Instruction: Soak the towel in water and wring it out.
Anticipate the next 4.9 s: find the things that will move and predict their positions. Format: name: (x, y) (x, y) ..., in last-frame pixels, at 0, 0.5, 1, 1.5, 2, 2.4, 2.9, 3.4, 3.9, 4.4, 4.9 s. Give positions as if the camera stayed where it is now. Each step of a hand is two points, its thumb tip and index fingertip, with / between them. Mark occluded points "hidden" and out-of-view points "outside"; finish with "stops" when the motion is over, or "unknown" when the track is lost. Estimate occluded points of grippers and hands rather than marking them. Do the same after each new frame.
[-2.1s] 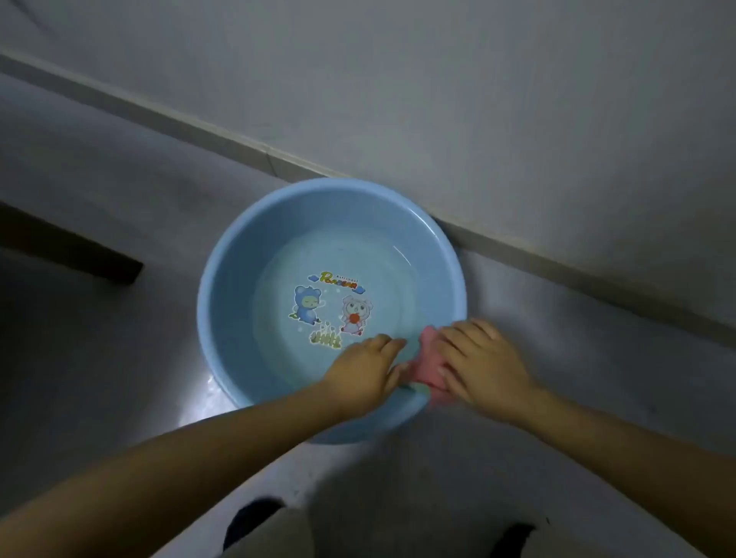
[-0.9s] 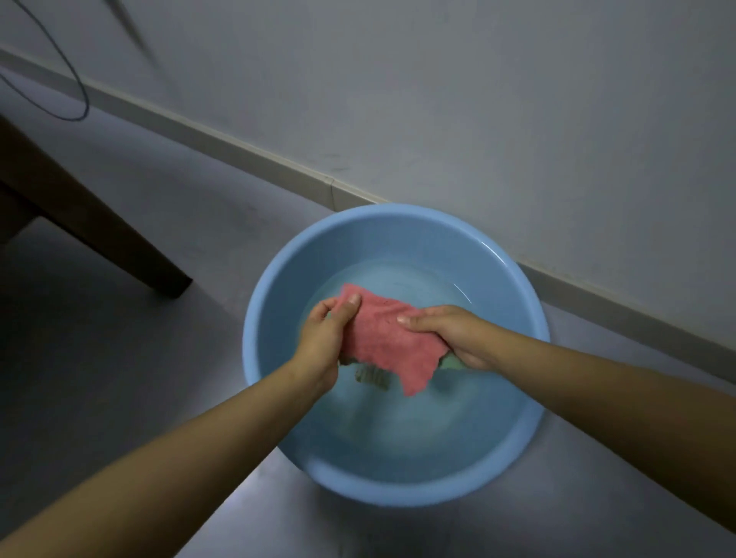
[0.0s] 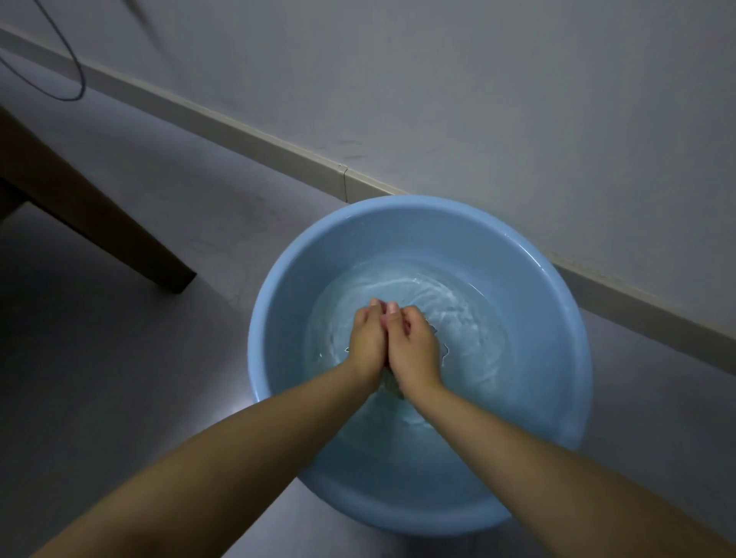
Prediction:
pink and green towel: (385, 343) (409, 346) (400, 334) (414, 355) (414, 310) (406, 330) (418, 291) (411, 294) (414, 307) (418, 306) (415, 315)
left hand: (378, 302)/(394, 321) (366, 306)/(382, 313) (392, 308)/(410, 335) (386, 320)/(385, 328) (405, 280)/(410, 291) (408, 270)/(405, 294) (409, 294)/(409, 262) (392, 282)/(401, 277) (403, 284)/(401, 297) (406, 305)/(417, 271) (406, 290)/(391, 311)
right hand: (393, 304)/(387, 323) (442, 302)/(446, 319) (409, 288)/(404, 322) (438, 327)/(444, 341) (425, 268)/(410, 267) (387, 282)/(371, 304) (425, 262)/(403, 266) (403, 311)/(399, 306) (401, 318)/(404, 327) (413, 313)/(423, 325) (409, 328)/(408, 327)

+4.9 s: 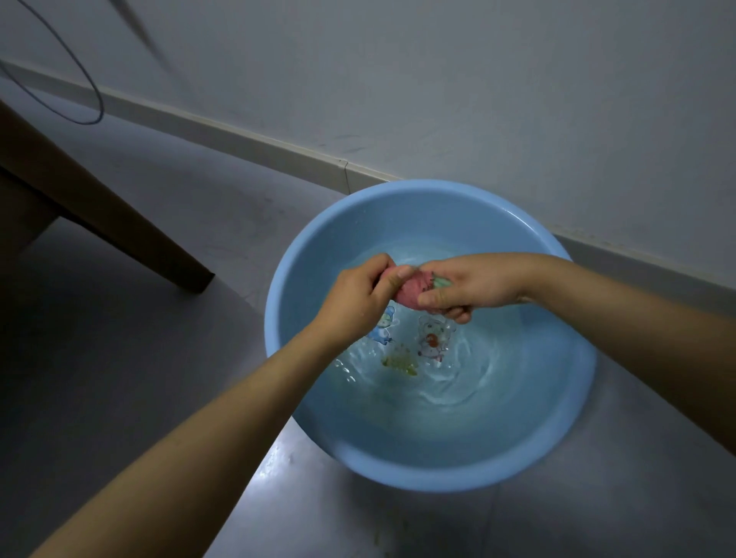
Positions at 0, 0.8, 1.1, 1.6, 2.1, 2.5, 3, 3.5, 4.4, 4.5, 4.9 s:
pink and green towel: (416, 289) (424, 280) (430, 277) (427, 288) (420, 281) (431, 282) (437, 274) (430, 286) (429, 291) (430, 287) (427, 285)
left hand: (406, 265)/(394, 287) (418, 293)/(424, 251) (416, 274)/(427, 246) (417, 265)/(416, 288) (407, 259)/(409, 312) (412, 272)/(418, 255) (423, 268)/(434, 267) (423, 264)/(419, 309) (416, 272)/(413, 310) stops
right hand: (411, 301)/(411, 301) (426, 271)/(434, 294) (440, 267)/(421, 308) (423, 297)/(437, 311) (415, 287)/(427, 275) (424, 261)/(442, 296) (440, 269)/(439, 304) (423, 299)/(435, 291) (429, 287)/(451, 278) (429, 284)/(451, 278) (417, 286)/(446, 279)

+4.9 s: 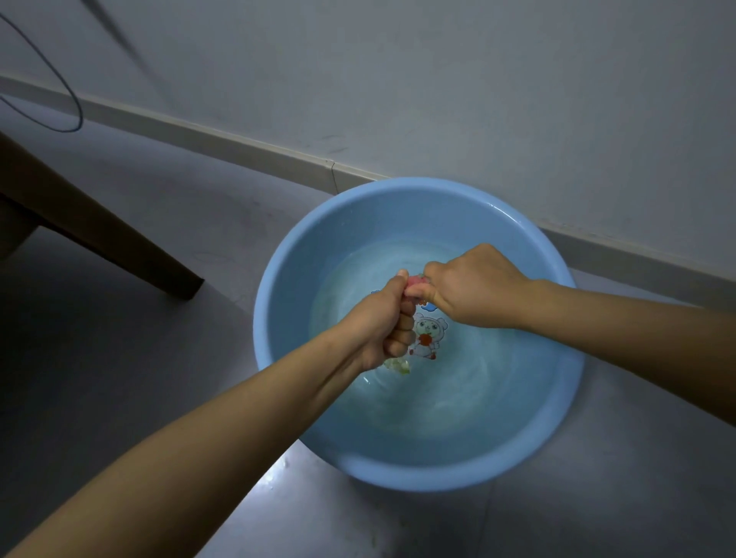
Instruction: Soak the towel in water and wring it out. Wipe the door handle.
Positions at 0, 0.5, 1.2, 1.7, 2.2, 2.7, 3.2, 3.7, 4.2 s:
pink and green towel: (415, 283) (416, 293) (469, 185) hidden hidden hidden hidden hidden hidden
left hand: (404, 271)/(397, 305) (411, 280)/(398, 314) (424, 180)/(435, 170) unknown
right hand: (405, 284)/(434, 276) (403, 278)/(448, 284) (473, 169)/(464, 146) unknown

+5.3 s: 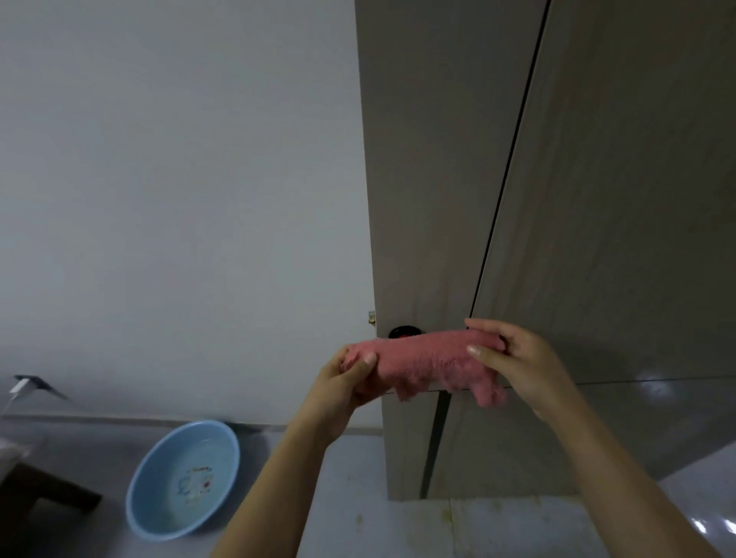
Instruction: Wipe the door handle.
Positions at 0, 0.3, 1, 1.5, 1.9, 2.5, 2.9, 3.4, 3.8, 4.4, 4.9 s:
pink and green towel: (428, 362) (428, 371) (441, 370) (432, 361) (424, 371) (415, 368) (426, 367) (413, 374) (415, 375) (476, 405) (476, 396)
wooden door with black lever handles: (552, 253) (552, 253) (552, 253) (552, 253) (542, 269) (555, 277) (562, 273) (564, 278) (565, 269) (563, 278) (563, 278)
left hand: (376, 353)/(380, 347) (398, 354)/(383, 342) (395, 357)/(391, 367) (382, 339)/(371, 333) (387, 324)/(382, 298) (387, 329)/(385, 308) (389, 329)/(386, 315) (388, 332)/(384, 312) (388, 332)/(385, 313) (389, 335)/(386, 318) (389, 339)/(385, 320)
right hand: (466, 348)/(463, 321) (469, 357)/(465, 324) (476, 335)/(475, 339) (397, 345)/(417, 360) (428, 345)/(440, 376) (396, 341)/(420, 365) (413, 347)/(437, 351) (396, 346)/(419, 383) (405, 345)/(434, 380) (487, 351)/(478, 377) (514, 367)/(491, 386)

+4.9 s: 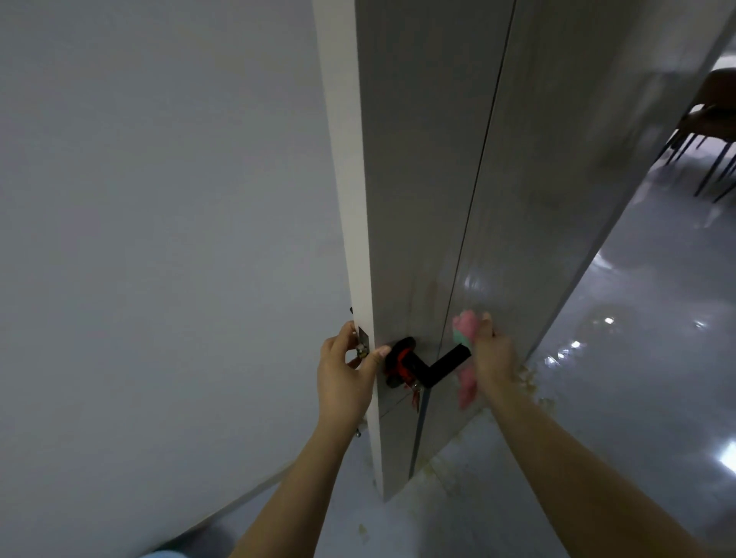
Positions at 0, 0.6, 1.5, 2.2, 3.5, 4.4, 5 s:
pink and green towel: (466, 354) (557, 426) outside outside outside outside outside
wooden door with black lever handles: (495, 224) (550, 271) outside outside outside outside outside
left hand: (383, 344)/(367, 328) (490, 430)/(451, 414) outside outside outside outside outside
right hand: (487, 314)/(471, 340) (564, 393)/(565, 381) outside outside outside outside outside

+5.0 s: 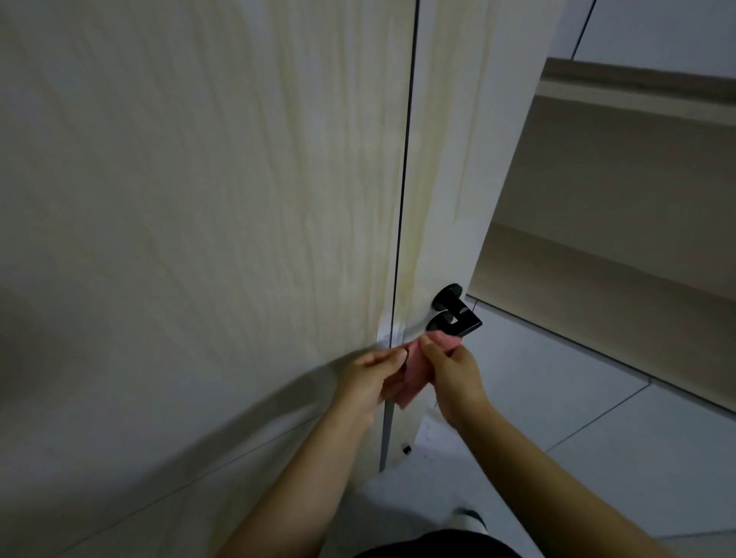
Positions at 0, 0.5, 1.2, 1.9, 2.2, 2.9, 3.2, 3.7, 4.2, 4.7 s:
pink and green towel: (420, 364) (455, 334) (466, 332) (503, 355) (574, 372) outside outside hidden hidden hidden
wooden door with black lever handles: (276, 247) (277, 252) (280, 252) (302, 285) (322, 334) outside hidden hidden hidden hidden
left hand: (406, 357)/(404, 353) (407, 354)/(403, 355) (404, 346)/(404, 347) (435, 348)/(430, 347) (469, 419)/(466, 413) outside unknown
right hand: (426, 338)/(423, 339) (462, 309)/(450, 319) (448, 294)/(446, 311) (479, 319)/(472, 342) (561, 334)/(536, 340) outside outside unknown

